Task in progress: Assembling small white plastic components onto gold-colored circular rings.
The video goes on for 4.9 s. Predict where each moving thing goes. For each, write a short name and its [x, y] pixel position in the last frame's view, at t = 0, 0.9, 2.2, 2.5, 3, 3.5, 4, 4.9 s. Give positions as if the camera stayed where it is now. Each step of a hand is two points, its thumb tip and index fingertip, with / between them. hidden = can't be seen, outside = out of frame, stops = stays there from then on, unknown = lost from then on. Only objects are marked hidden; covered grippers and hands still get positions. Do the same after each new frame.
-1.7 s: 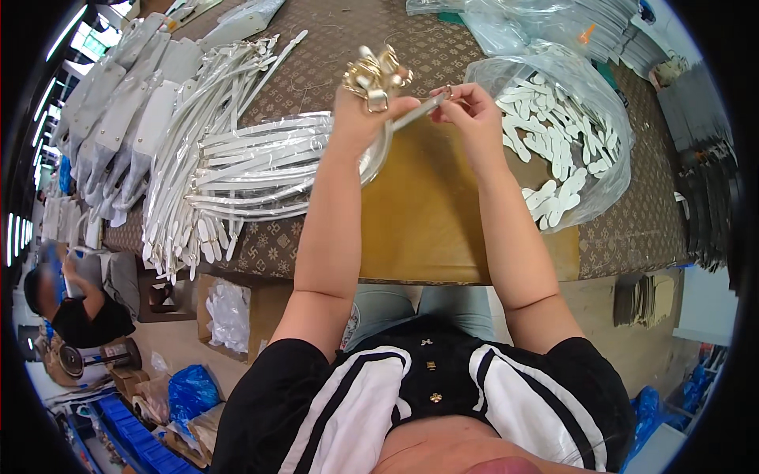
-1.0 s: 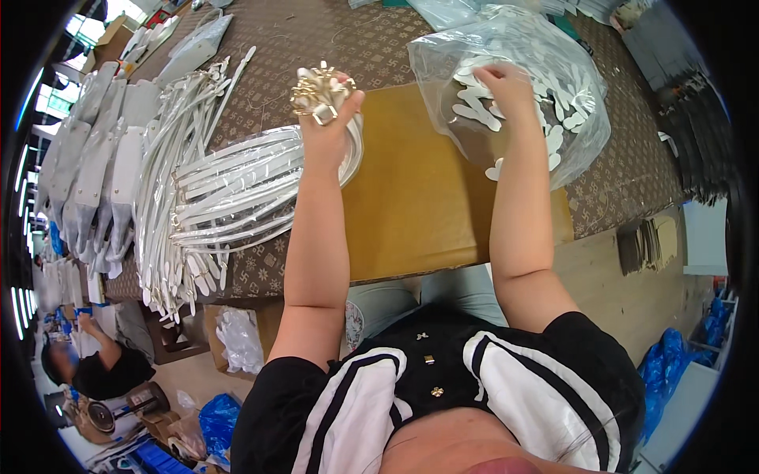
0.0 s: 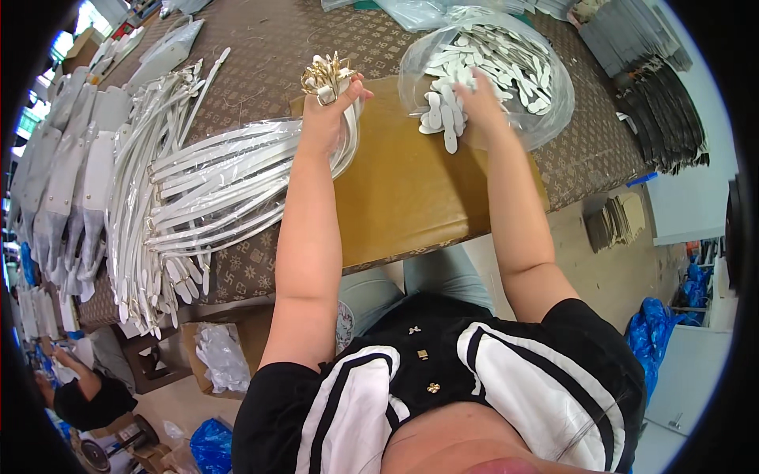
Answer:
bundle of white straps with gold rings: [261, 160] [272, 153] [258, 166] [260, 165] [255, 164] [259, 163] [258, 164] [249, 170]
small white tab: hidden [436, 109] [357, 81] [360, 80] [364, 79] [413, 69] [375, 90] [391, 72]
left hand: [357, 82]/[356, 76] [350, 84]/[348, 77] [337, 80]/[334, 75] [331, 78]/[332, 73] [330, 82]/[326, 74] [332, 80]/[340, 76] [329, 80]/[337, 73] [354, 81]/[347, 68]
right hand: [454, 84]/[475, 69] [446, 116]/[449, 112] [375, 92]/[371, 83] [389, 81]/[380, 74] [379, 88]/[379, 66] [411, 58]/[406, 43] [381, 84]/[372, 62] [404, 66]/[406, 60]

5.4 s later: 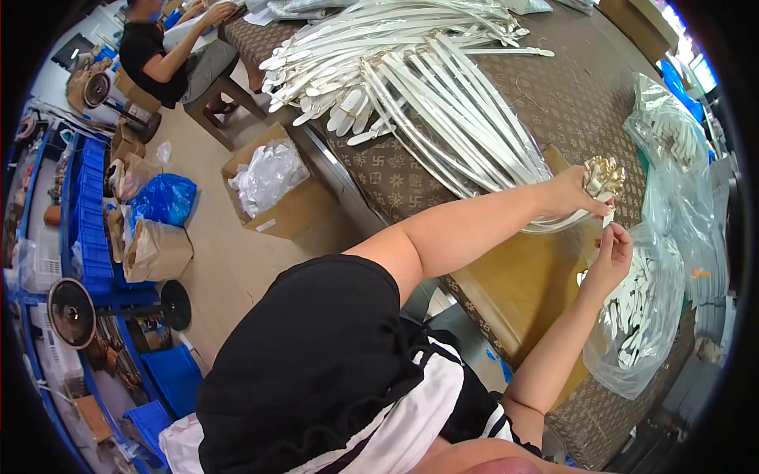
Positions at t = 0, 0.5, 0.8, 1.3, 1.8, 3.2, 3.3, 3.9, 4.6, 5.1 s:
bundle of white straps with gold rings: [486, 142] [482, 145] [496, 151] [512, 159] [510, 155] [507, 151] [507, 155] [511, 160] [512, 163] [502, 160]
small white tab: [608, 222] [607, 220] [605, 221] [602, 222] [609, 221] [609, 242] [577, 280] stops
left hand: [607, 213]/[611, 196] [604, 222]/[611, 201] [601, 220]/[608, 203] [580, 197]/[589, 188] [587, 209]/[597, 194] [593, 174]/[593, 173] [595, 188]/[594, 186] [599, 240]/[599, 227] stops
right hand: [609, 229]/[612, 227] [604, 229]/[610, 225] [601, 225]/[605, 224] [590, 219]/[595, 214] [596, 222]/[598, 218] [609, 250]/[609, 240] [618, 258]/[620, 250] [659, 270]/[668, 271] [669, 279]/[674, 280] [664, 293]/[673, 287]

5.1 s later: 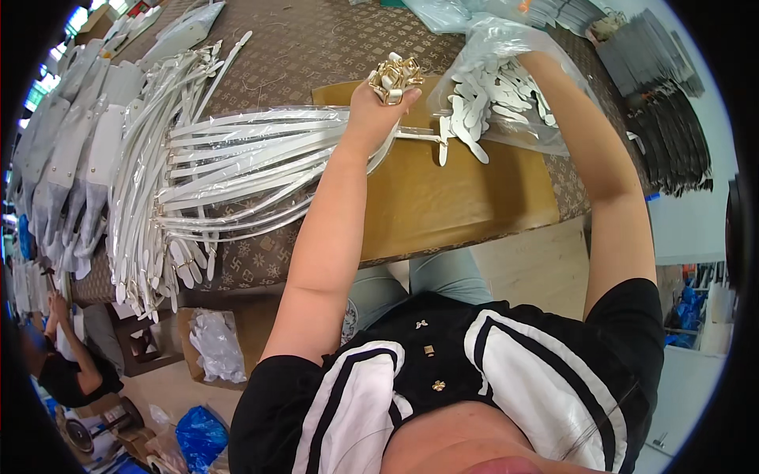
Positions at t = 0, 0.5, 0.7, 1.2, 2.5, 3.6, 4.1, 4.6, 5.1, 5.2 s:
small white tab: [444, 140] [444, 140] [444, 140] [412, 105] [423, 112] stops
small white tab: hidden hidden hidden hidden [433, 74] [422, 69] [406, 67] [393, 79] stops
white strap with gold ring: [401, 134] [401, 134] [401, 134] [373, 113] [381, 111] stops
left hand: [421, 95]/[410, 87] [421, 93]/[410, 90] [419, 97]/[409, 88] [380, 74]/[370, 68] [380, 76]/[379, 70] [363, 68]/[363, 64] [359, 68]/[362, 66] [370, 80]/[366, 70] stops
right hand: [518, 49]/[519, 37] [492, 152]/[498, 118] [472, 165]/[483, 130] [411, 120]/[414, 109] [413, 75]/[407, 79] [426, 74]/[409, 58] [416, 81]/[401, 64] [404, 92]/[392, 77] [394, 93]/[393, 81] [392, 92]/[392, 82]

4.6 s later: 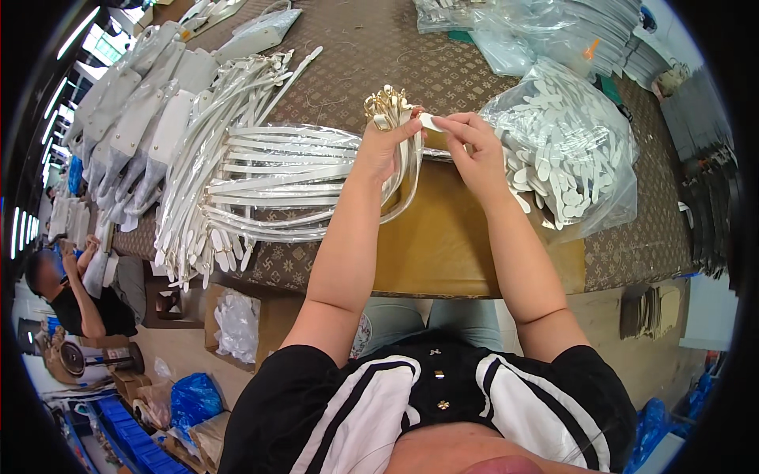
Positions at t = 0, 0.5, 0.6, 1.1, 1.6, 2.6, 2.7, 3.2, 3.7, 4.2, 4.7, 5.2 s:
small white tab: [436, 124] [437, 126] [436, 127] [436, 131] [439, 131] [435, 123] [433, 122] [451, 132] [445, 130] stops
small white tab: hidden hidden hidden hidden hidden hidden hidden hidden [505, 193] [476, 104] [436, 126] [442, 126]
left hand: [417, 120]/[417, 109] [417, 119]/[419, 109] [417, 119]/[419, 109] [424, 130]/[425, 120] [428, 128]/[425, 113] [434, 133]/[433, 114] [436, 130]/[435, 113] [411, 113]/[408, 110] [422, 116]/[419, 118] [410, 106]/[411, 110] [404, 105]/[409, 104] [419, 115]/[424, 109]
right hand: [449, 136]/[438, 121] [440, 136]/[440, 124] [438, 135]/[439, 125] [441, 140]/[440, 134] [437, 133]/[439, 125] [445, 134]/[447, 126] [445, 132]/[447, 123] [471, 132]/[476, 123] [513, 208]/[519, 199] [478, 119]/[478, 113] [444, 135]/[437, 120] [443, 130]/[440, 119]

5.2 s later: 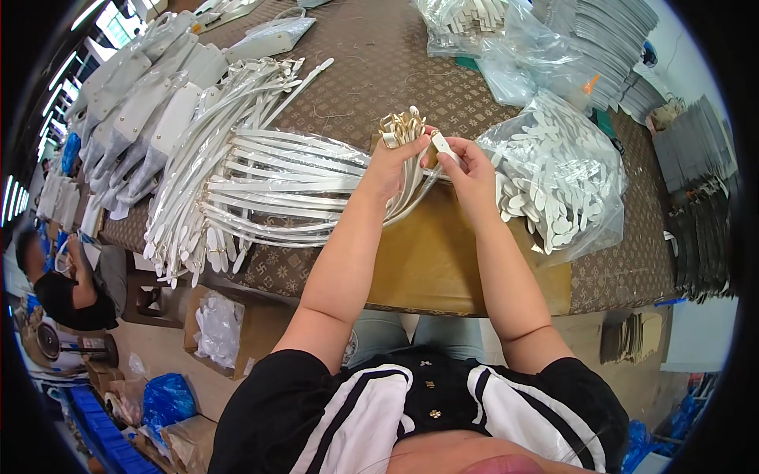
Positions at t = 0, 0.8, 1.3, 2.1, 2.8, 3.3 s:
small white tab: [446, 149] [444, 148] [443, 150] [433, 146] [445, 143] [462, 170]
left hand: [426, 136]/[430, 131] [431, 142]/[431, 135] [438, 153]/[434, 145] [427, 148]/[430, 137] [441, 153]/[440, 145] [438, 142]/[436, 136]
right hand: [446, 153]/[444, 142] [448, 156]/[450, 143] [447, 155]/[450, 152] [443, 158]/[439, 149] [454, 156]/[452, 152] [514, 206]/[519, 195]

